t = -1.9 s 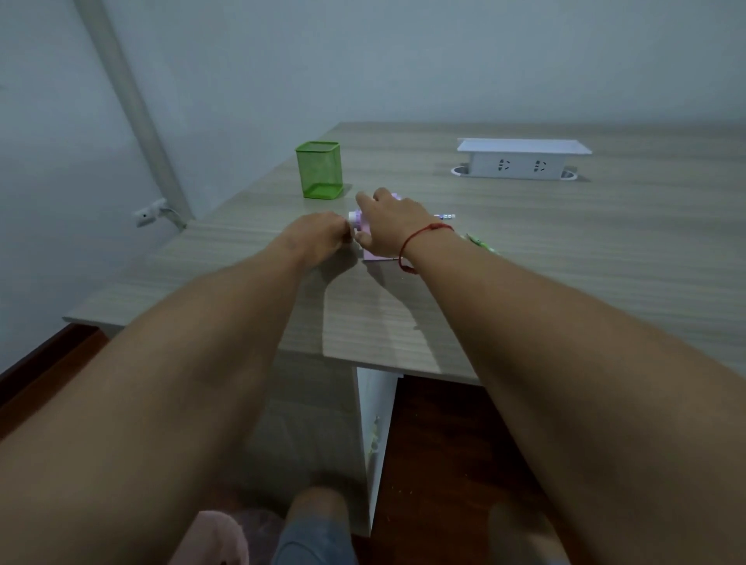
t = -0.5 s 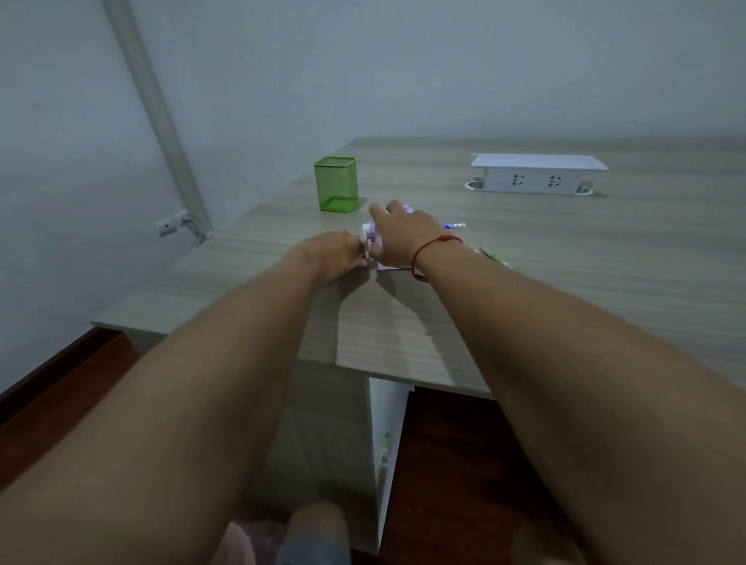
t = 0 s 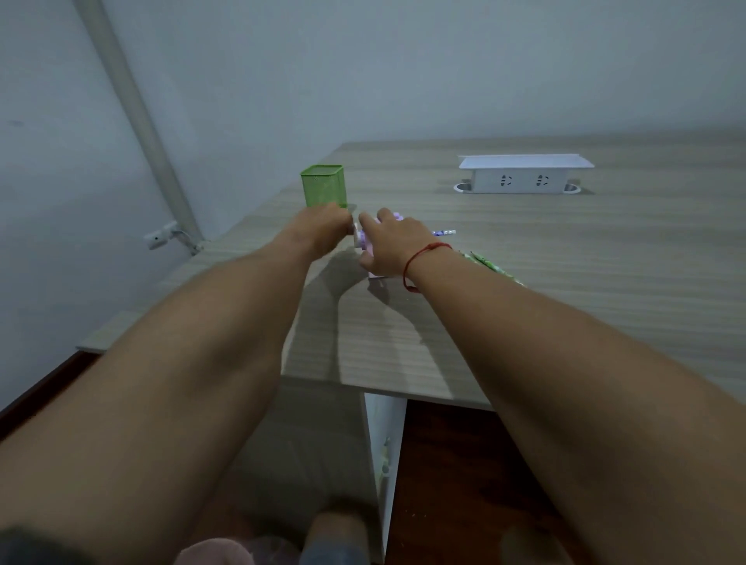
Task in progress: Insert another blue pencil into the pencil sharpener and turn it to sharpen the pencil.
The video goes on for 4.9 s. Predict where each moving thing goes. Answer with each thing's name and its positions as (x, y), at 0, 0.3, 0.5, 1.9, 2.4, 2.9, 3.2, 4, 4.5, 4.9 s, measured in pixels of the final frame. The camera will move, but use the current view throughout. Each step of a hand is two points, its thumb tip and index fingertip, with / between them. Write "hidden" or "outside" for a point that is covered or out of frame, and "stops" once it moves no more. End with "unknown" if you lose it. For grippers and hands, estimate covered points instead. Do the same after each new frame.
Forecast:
left hand: (345, 227)/(341, 232) (344, 206)/(339, 212) (348, 216)/(341, 222) (357, 262)/(350, 267) (349, 206)/(348, 211) (345, 240)/(341, 240) (349, 260)/(344, 264) (348, 208)/(342, 214) (359, 257)/(356, 253) (351, 251)/(348, 254)
right hand: (364, 247)/(366, 223) (362, 246)/(365, 216) (360, 251)/(364, 215) (362, 246)/(364, 220) (364, 244)/(367, 213) (362, 255)/(368, 216) (362, 252)/(367, 219) (363, 248)/(366, 216) (360, 248)/(365, 218) (374, 211)/(380, 204)

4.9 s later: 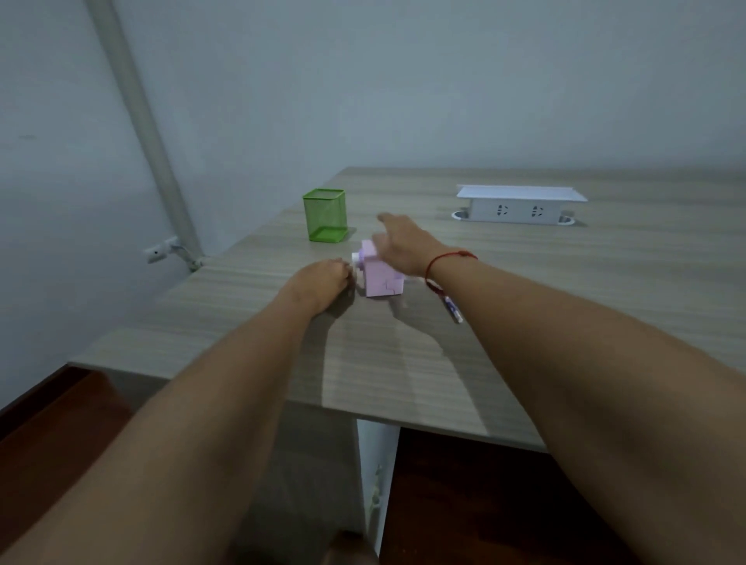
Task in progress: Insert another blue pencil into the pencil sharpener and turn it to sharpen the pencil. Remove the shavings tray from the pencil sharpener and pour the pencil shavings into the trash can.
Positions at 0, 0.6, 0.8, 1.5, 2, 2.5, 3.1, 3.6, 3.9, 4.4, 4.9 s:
pink shavings tray: hidden hidden hidden hidden hidden hidden hidden (394, 292) (417, 287) (451, 245) (443, 234)
blue patterned pencil: hidden hidden hidden (487, 270) (495, 278) (495, 280) hidden hidden hidden (516, 301) (516, 301)
left hand: (349, 274)/(346, 277) (360, 245)/(368, 244) (364, 240)/(366, 250) (367, 242)/(373, 248) (365, 243)/(372, 245) (370, 243)/(375, 247) (371, 237)/(377, 242) (372, 241)/(364, 268) (371, 239)/(367, 266) (390, 220)/(380, 253) (398, 232)/(384, 272)
right hand: (373, 236)/(379, 229) (407, 259)/(402, 257) (413, 255)/(402, 253) (506, 275)/(502, 273) (508, 287)/(510, 275) (520, 281)/(510, 280) (403, 299)/(420, 259) (391, 303)/(400, 284) (418, 302)/(428, 276) (449, 261)/(468, 231) (440, 250)/(464, 218)

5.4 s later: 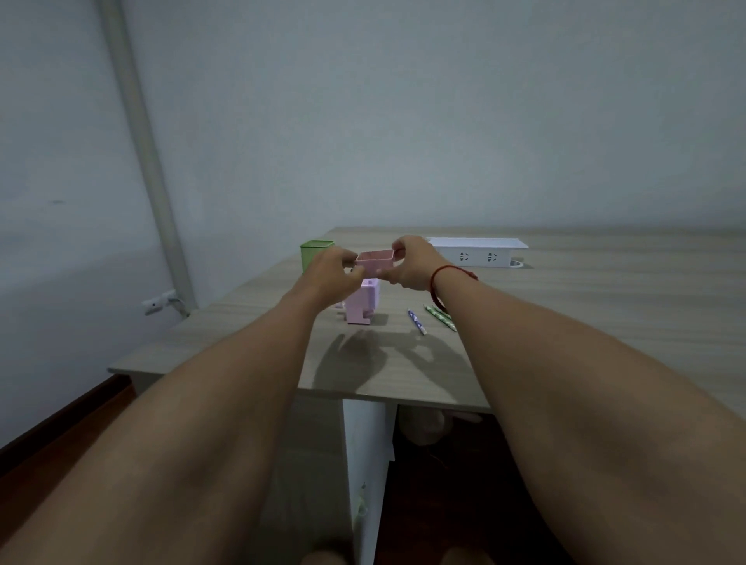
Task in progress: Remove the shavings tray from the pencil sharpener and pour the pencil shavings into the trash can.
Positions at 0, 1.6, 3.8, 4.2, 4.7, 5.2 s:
pink shavings tray: (375, 262) outside outside outside outside outside
left hand: (356, 268)/(359, 273) outside outside outside outside outside
right hand: (373, 272)/(391, 259) outside outside outside outside outside

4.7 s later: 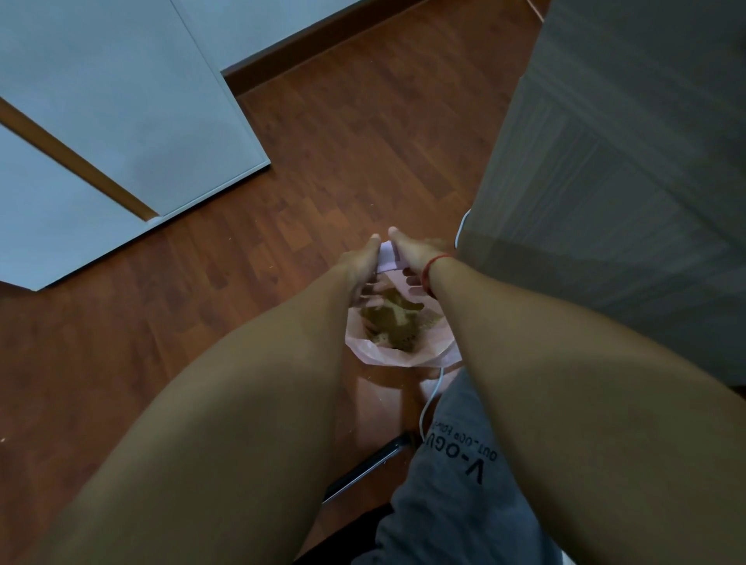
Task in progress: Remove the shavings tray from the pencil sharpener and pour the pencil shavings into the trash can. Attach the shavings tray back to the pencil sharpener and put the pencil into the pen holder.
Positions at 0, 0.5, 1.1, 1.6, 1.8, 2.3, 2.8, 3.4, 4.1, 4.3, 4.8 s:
pink shavings tray: (387, 256) (386, 257) (384, 252) (385, 254) (383, 252) (384, 253) (365, 154) hidden hidden hidden hidden
left hand: (377, 232)/(381, 258) (378, 234)/(393, 268) (378, 231)/(390, 264) (378, 230)/(381, 260) (373, 231)/(372, 257) (372, 235)/(377, 260) (353, 173)/(339, 138) unknown
right hand: (390, 227)/(398, 252) (391, 227)/(393, 255) (390, 240)/(390, 261) (393, 241)/(392, 258) (388, 231)/(389, 252) (392, 235)/(389, 253) (377, 179)/(392, 126) unknown

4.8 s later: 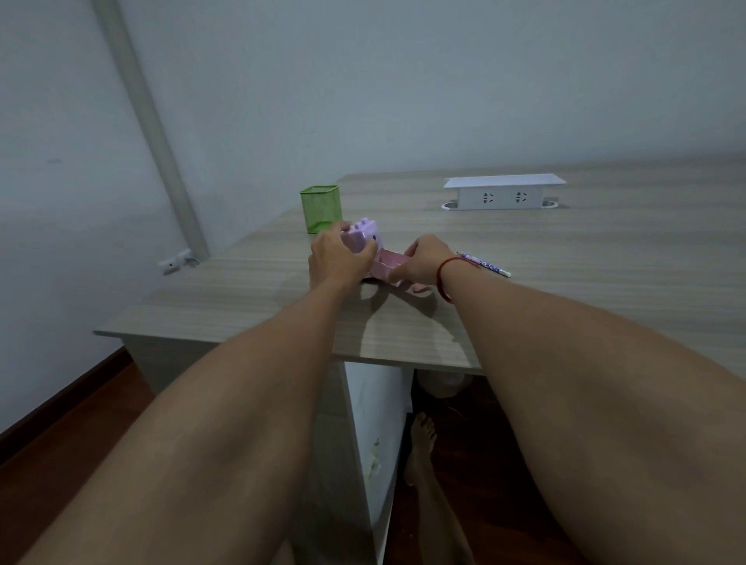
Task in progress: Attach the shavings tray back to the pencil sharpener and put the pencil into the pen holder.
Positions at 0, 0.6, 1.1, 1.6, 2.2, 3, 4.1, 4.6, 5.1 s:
pink and purple pencil sharpener: (362, 245) (370, 251) (369, 251) (313, 257) (264, 267) stops
pink shavings tray: (389, 267) (385, 272) (380, 270) (325, 276) hidden hidden hidden hidden hidden
blue patterned pencil: hidden hidden hidden (429, 267) (429, 267) (431, 271) (307, 143) (299, 145) (311, 193)
green patterned pencil: hidden hidden (457, 268) (457, 268) (457, 268) (459, 265) (339, 150) (323, 140) (322, 191)
left hand: (372, 240)/(350, 229) (355, 229)/(340, 254) (361, 227)/(354, 258) (297, 234)/(292, 263) (219, 217)/(213, 240) (434, 265)/(405, 251) (309, 147)/(304, 144) (300, 138)/(297, 142) (310, 181)/(308, 184)
right hand: (389, 281)/(402, 270) (383, 286)/(394, 270) (377, 279)/(387, 264) (321, 279)/(329, 267) (308, 266)/(320, 242) (452, 266)/(462, 264) (337, 158)/(342, 152) (322, 136)/(329, 136) (320, 175)/(323, 175)

